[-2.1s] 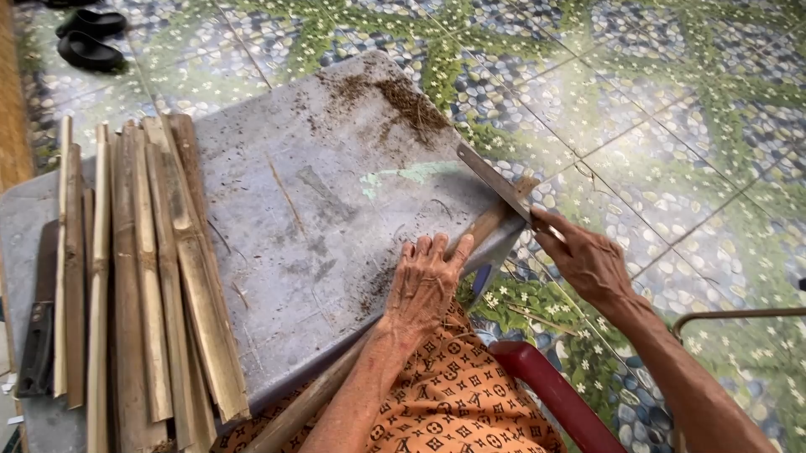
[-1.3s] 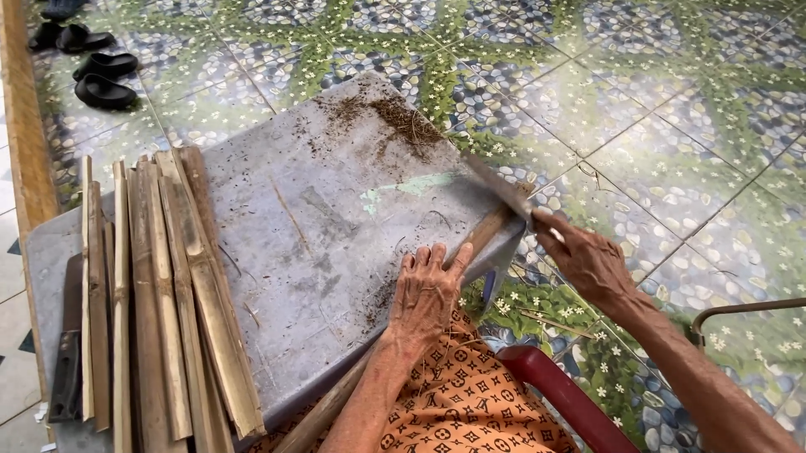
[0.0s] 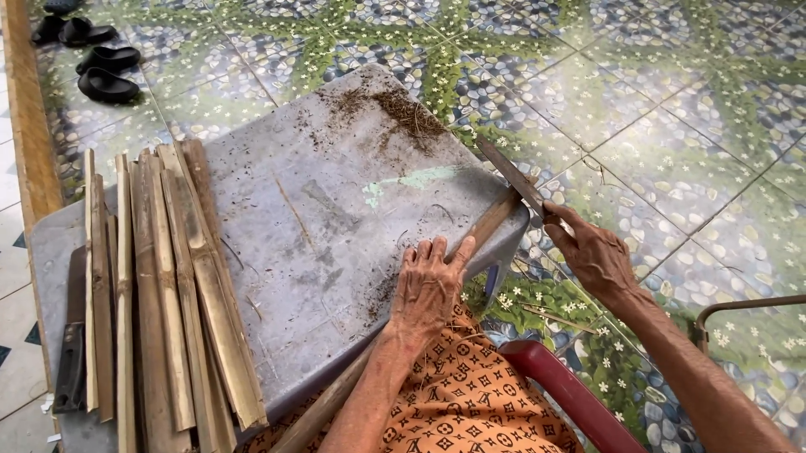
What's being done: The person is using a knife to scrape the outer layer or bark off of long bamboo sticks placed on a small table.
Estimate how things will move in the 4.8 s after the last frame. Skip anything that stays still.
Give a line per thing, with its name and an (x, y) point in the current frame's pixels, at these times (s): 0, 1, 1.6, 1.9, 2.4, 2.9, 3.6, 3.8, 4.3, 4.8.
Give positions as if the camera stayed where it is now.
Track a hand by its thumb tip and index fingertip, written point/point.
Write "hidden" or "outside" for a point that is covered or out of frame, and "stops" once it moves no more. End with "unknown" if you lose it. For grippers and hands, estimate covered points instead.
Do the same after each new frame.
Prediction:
knife with orange wooden handle: (530, 196) (552, 194) (571, 180) (535, 211) (537, 206) (561, 180) (566, 164) (556, 185) stops
long brown bamboo strip: (388, 333) (382, 336) (406, 303) (408, 299) (408, 301) (411, 297) (415, 297) (412, 298) stops
left hand: (460, 270)/(468, 240) (449, 258)/(467, 228) (480, 225)/(483, 203) (481, 233)/(480, 213) stops
right hand: (551, 232)/(550, 212) (574, 225)/(568, 205) (591, 213)/(592, 195) (565, 250)/(558, 227) (561, 241)/(556, 225) (580, 210)/(576, 198) (578, 186)/(574, 180) (578, 211)/(571, 200) (568, 221)/(567, 211) (573, 219)/(567, 209)

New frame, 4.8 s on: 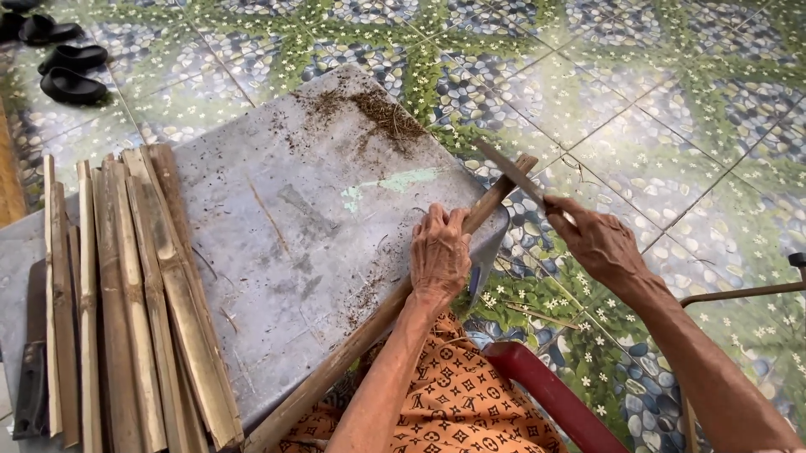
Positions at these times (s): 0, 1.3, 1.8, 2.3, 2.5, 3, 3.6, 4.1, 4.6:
knife with orange wooden handle: (530, 189) (539, 177) (521, 200) (526, 192) (526, 178) (515, 194) (525, 170) stops
right hand: (553, 219)/(547, 209) (557, 208)/(553, 201) (542, 234)/(537, 216) (547, 231)/(543, 210) (541, 214)/(540, 192) (533, 231)/(532, 208) (537, 205)/(537, 184) (540, 193)/(539, 175) (532, 204)/(531, 183)

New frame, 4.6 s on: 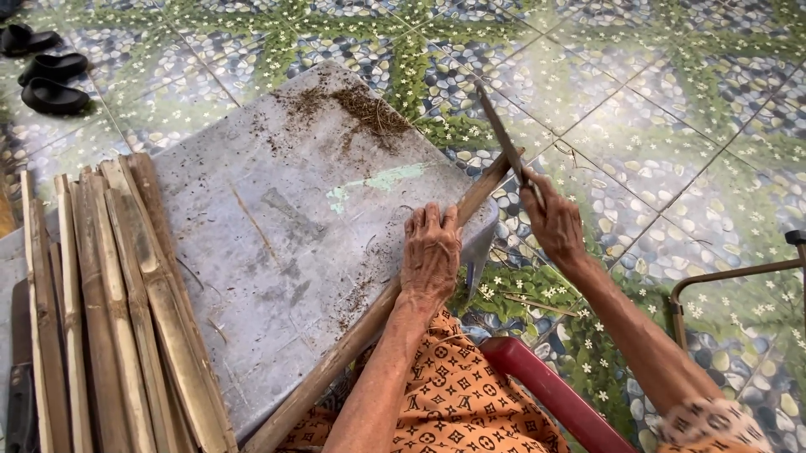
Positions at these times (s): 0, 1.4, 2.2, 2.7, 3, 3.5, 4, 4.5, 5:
knife with orange wooden handle: (514, 159) (538, 132) (468, 222) (440, 280) (463, 272) (532, 198) (609, 166) (584, 176) (451, 263)
long brown bamboo strip: (385, 302) (427, 271) (351, 224) (312, 227) (311, 221) (444, 234) (453, 312) (372, 237) (257, 255)
left hand: (459, 230)/(450, 215) (377, 349)/(378, 321) (292, 412)/(290, 396) (277, 430)/(273, 410) (290, 428)/(286, 406) (313, 442)/(311, 419) (296, 432)/(283, 412) (238, 395)/(87, 392) (256, 260)/(219, 225)
right hand: (524, 196)/(522, 175) (518, 141)/(529, 157) (480, 253)/(468, 251) (461, 293)/(458, 307) (486, 288)/(481, 297) (562, 221)/(497, 208) (608, 179)/(587, 187) (580, 187)/(560, 188) (443, 331)/(415, 297)

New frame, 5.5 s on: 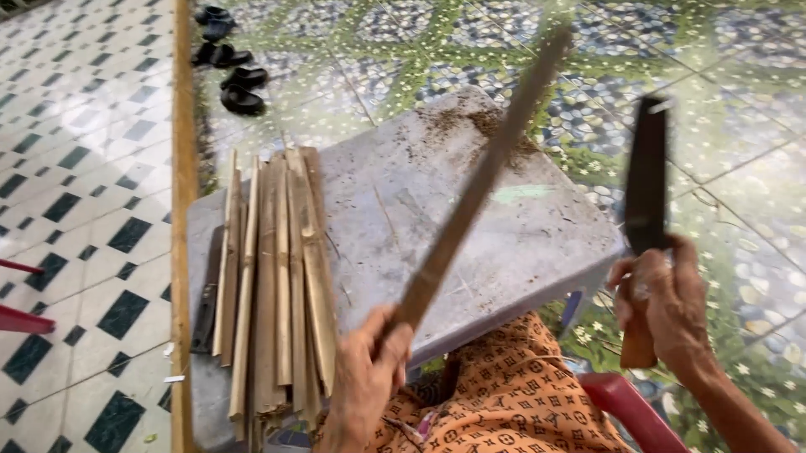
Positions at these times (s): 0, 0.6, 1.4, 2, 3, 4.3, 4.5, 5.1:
knife with orange wooden handle: (645, 229) (603, 260) (615, 251) (585, 267) (580, 255) (591, 224) (583, 231) (598, 221)
long brown bamboo strip: (435, 264) (457, 365) (464, 362) (463, 362) (488, 337) stops
left hand: (406, 334)/(413, 325) (442, 410)/(439, 359) (451, 404)/(441, 356) (450, 403)/(440, 356) (472, 379)/(474, 340) stops
right hand: (649, 255)/(645, 242) (616, 271)/(607, 233) (623, 259)/(618, 223) (603, 277)/(590, 245) (605, 284)/(594, 254) (609, 248)/(606, 224) (603, 255)/(598, 231) (617, 248)/(614, 222)

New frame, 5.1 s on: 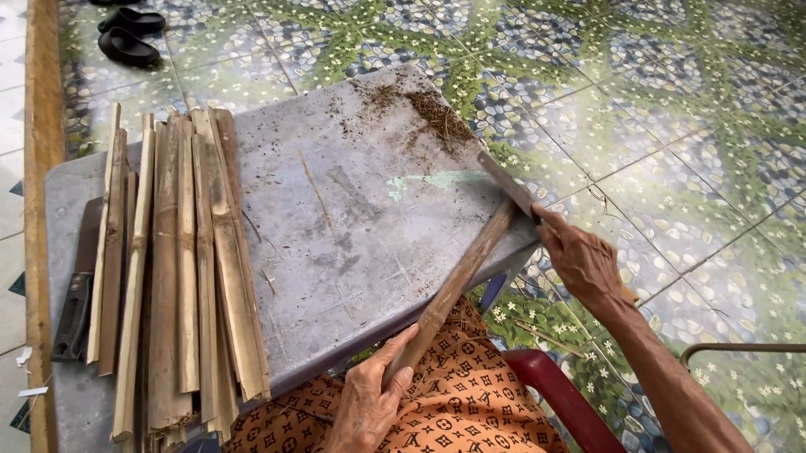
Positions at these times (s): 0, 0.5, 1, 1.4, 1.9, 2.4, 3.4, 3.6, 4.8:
knife with orange wooden handle: (529, 206) (481, 274) (479, 266) (489, 250) (498, 237) (476, 263) (470, 263) (470, 260) (481, 241)
right hand: (545, 232)/(542, 207) (507, 303)/(494, 270) (505, 294)/(493, 262) (515, 280)/(506, 253) (520, 264)/(511, 238) (505, 293)/(495, 264) (501, 291)/(488, 265) (495, 293)/(486, 265) (503, 271)/(497, 245)

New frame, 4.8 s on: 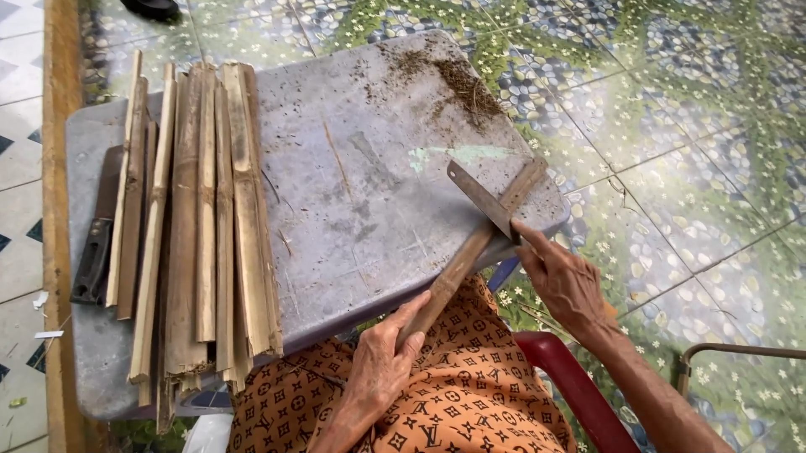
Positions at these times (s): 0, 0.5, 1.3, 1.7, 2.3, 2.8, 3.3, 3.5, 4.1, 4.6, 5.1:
knife with orange wooden handle: (505, 221) (491, 241) (508, 224) (510, 224) (537, 189) (546, 191) (581, 191) (539, 207) (468, 246) (495, 211) (507, 209)
long brown bamboo strip: (441, 292) (441, 293) (439, 293) (438, 293) (440, 294) (439, 294) (437, 297) (427, 297) (407, 309) (410, 307) (412, 303)
left hand: (420, 337)/(423, 292) (424, 335)/(426, 294) (419, 336)/(426, 293) (420, 335)/(424, 293) (421, 337)/(427, 294) (423, 335)/(427, 295) (419, 342)/(413, 300) (401, 338)/(397, 323) (379, 355)/(375, 344) stops
right hand: (525, 254)/(521, 227) (515, 275)/(508, 243) (533, 255)/(524, 229) (535, 256)/(526, 231) (553, 216)/(550, 192) (561, 220)/(560, 196) (591, 211)/(589, 192) (559, 239)/(556, 215) (499, 277)/(486, 249) (514, 243)/(510, 215) (528, 240)/(522, 214)

